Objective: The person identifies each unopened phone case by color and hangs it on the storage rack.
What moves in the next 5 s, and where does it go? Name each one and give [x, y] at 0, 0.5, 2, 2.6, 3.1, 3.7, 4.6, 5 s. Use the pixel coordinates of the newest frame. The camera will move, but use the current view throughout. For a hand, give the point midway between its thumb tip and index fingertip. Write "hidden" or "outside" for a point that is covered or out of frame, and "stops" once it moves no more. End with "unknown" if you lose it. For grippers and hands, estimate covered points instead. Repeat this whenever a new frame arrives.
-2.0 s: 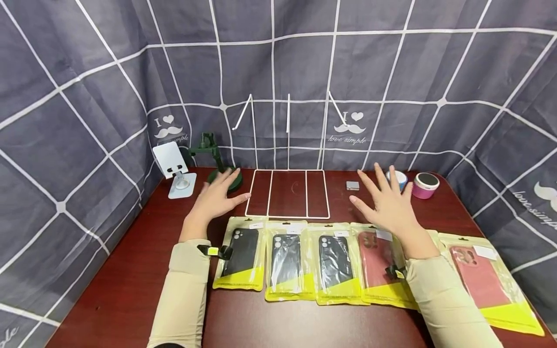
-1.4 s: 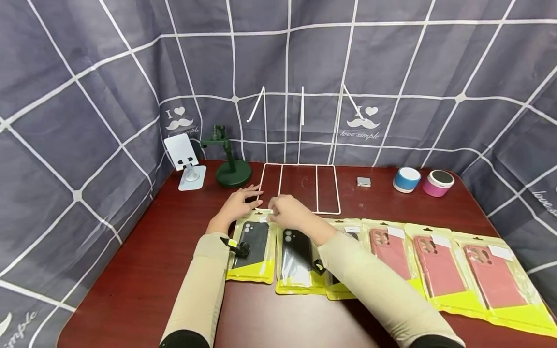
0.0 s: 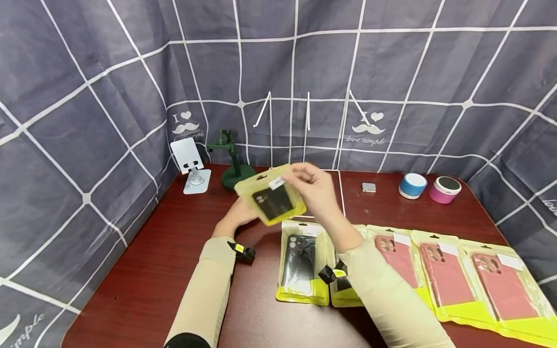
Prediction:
black phone case in yellow pouch: [272, 197] [313, 169] [306, 139] [311, 137] stops
black phone case in yellow pouch: [302, 263] [302, 263] [302, 263] [302, 263] [302, 263] [302, 263] [304, 241] [319, 207]
right hand: [289, 173] [332, 131] [333, 118] [348, 158] [317, 226] [319, 232] [324, 209] [334, 178]

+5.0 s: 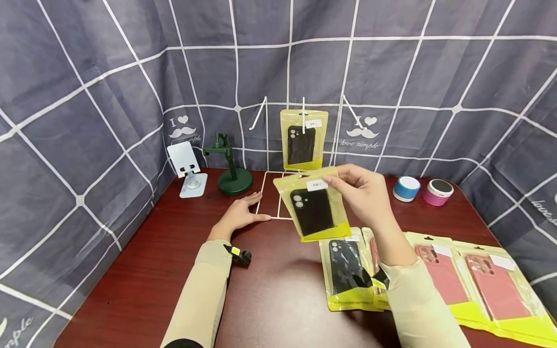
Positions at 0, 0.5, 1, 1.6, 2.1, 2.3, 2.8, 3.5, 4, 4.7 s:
black phone case in yellow pouch: [313, 207] [305, 172] [304, 162] [307, 162] [303, 144] stops
black phone case in yellow pouch: [349, 269] [349, 269] [349, 269] [349, 269] [349, 269] [349, 269] [349, 269] [349, 269] [349, 269] [340, 260]
right hand: [328, 178] [327, 142] [323, 136] [325, 133] [325, 125] [326, 126] [326, 126] [334, 175] [352, 228] [349, 232]

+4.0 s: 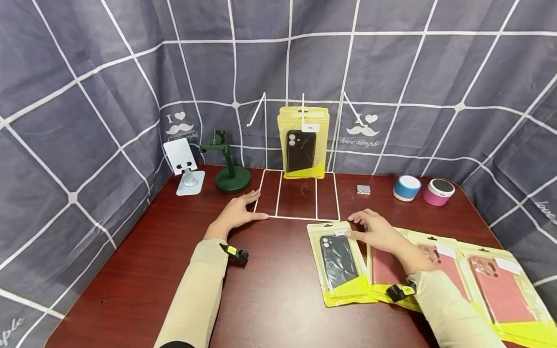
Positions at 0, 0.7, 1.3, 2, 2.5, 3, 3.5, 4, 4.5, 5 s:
black phone case in yellow pouch: [340, 262] [338, 263] [337, 260] [335, 251] [334, 239] [323, 199] [293, 173] [302, 163] [304, 158] [302, 156]
right hand: [351, 227] [348, 232] [349, 227] [353, 216] [358, 205] [352, 171] [323, 143] [326, 137] [326, 131] [328, 129]

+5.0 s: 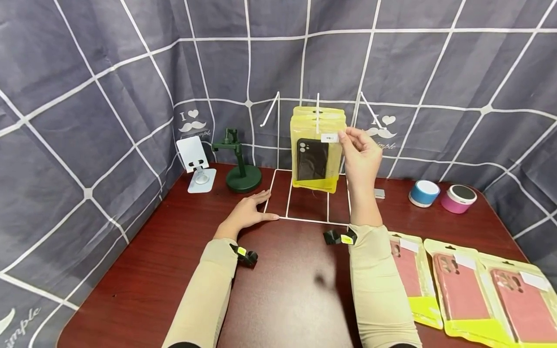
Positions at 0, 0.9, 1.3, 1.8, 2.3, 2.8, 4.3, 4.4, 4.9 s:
pink phone case in yellow pouch: [410, 276] [410, 276] [410, 276] [410, 276] [410, 283] [407, 277] [404, 216] [405, 214] [390, 182]
right hand: [344, 130] [359, 152] [389, 214] [414, 244] [418, 246] [422, 237] [440, 192] [442, 187] [431, 148]

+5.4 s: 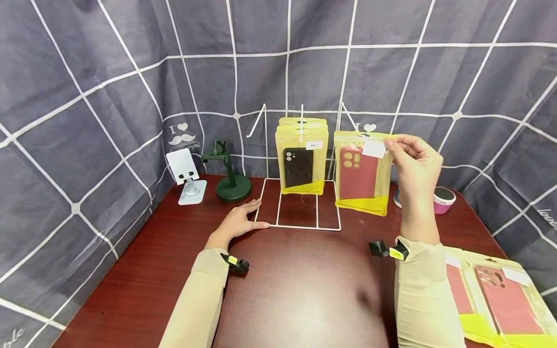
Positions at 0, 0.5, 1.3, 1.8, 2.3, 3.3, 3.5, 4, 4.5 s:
pink phone case in yellow pouch: [362, 173] [352, 155] stops
pink phone case in yellow pouch: [457, 288] [457, 288] [457, 288] [457, 288] [457, 288] [413, 288] [414, 289] [408, 289] [401, 232]
right hand: [392, 139] [380, 131] [386, 132] [403, 188] unknown

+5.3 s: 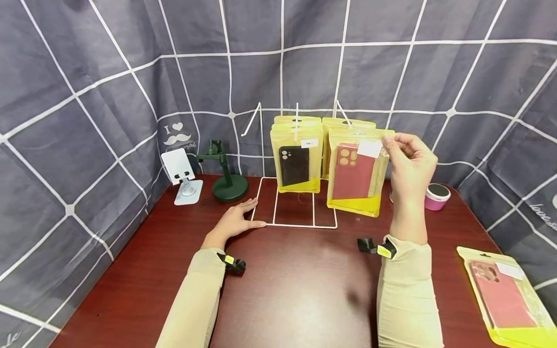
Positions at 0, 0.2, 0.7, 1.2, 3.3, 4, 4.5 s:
pink phone case in yellow pouch: [357, 172] [354, 170] [347, 157] [347, 155] [336, 149] stops
pink phone case in yellow pouch: [505, 297] [505, 297] [505, 297] [505, 297] hidden [364, 177] [359, 172]
right hand: [389, 137] [384, 136] [376, 132] [376, 133] unknown

